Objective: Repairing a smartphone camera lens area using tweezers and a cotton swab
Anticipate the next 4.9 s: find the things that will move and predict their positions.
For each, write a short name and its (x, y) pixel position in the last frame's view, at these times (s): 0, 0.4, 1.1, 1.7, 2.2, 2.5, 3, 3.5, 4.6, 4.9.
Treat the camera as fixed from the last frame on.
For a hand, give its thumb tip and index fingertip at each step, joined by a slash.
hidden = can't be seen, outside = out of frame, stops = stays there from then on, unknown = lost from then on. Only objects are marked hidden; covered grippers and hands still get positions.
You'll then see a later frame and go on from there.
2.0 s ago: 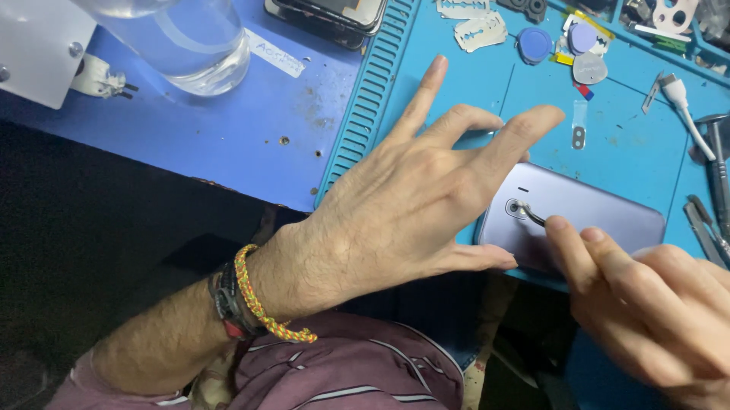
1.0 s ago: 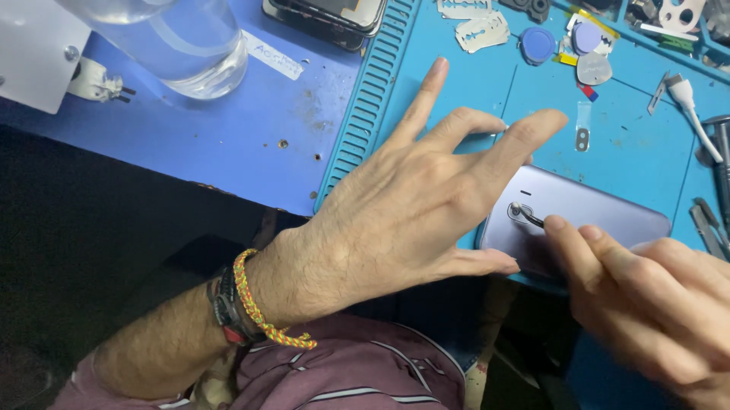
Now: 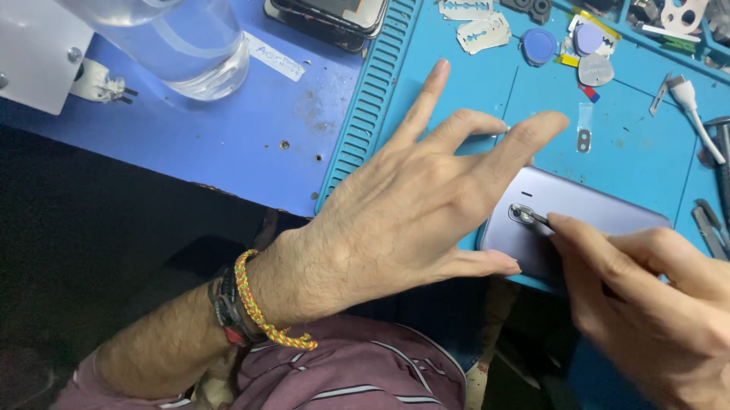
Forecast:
left hand: (507, 274)/(555, 118) (505, 278)/(557, 119) (506, 281)/(562, 117) (510, 276)/(570, 115) (511, 276)/(569, 111) stops
right hand: (568, 224)/(558, 217) (576, 239)/(556, 211) (586, 216)/(548, 204) (612, 265)/(570, 204) (596, 264)/(562, 221) (609, 230)/(576, 214) (579, 231)/(569, 217) (579, 225)/(571, 215) (579, 223)/(570, 213) (575, 231)/(568, 216)

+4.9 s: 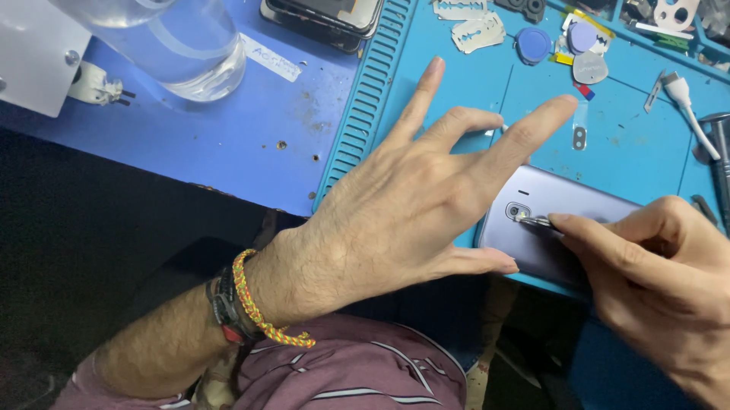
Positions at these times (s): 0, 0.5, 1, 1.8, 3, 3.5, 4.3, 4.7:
black curved tweezers with a small cotton wad: (544, 222) (537, 218) (540, 211) (547, 211) (550, 219) (547, 209) stops
right hand: (571, 227)/(563, 213) (569, 224)/(557, 214) (574, 219)/(563, 207) (578, 215)/(562, 205) (576, 225)/(570, 208) (605, 218)/(565, 208) (613, 186)/(563, 186) (599, 178)/(562, 190)

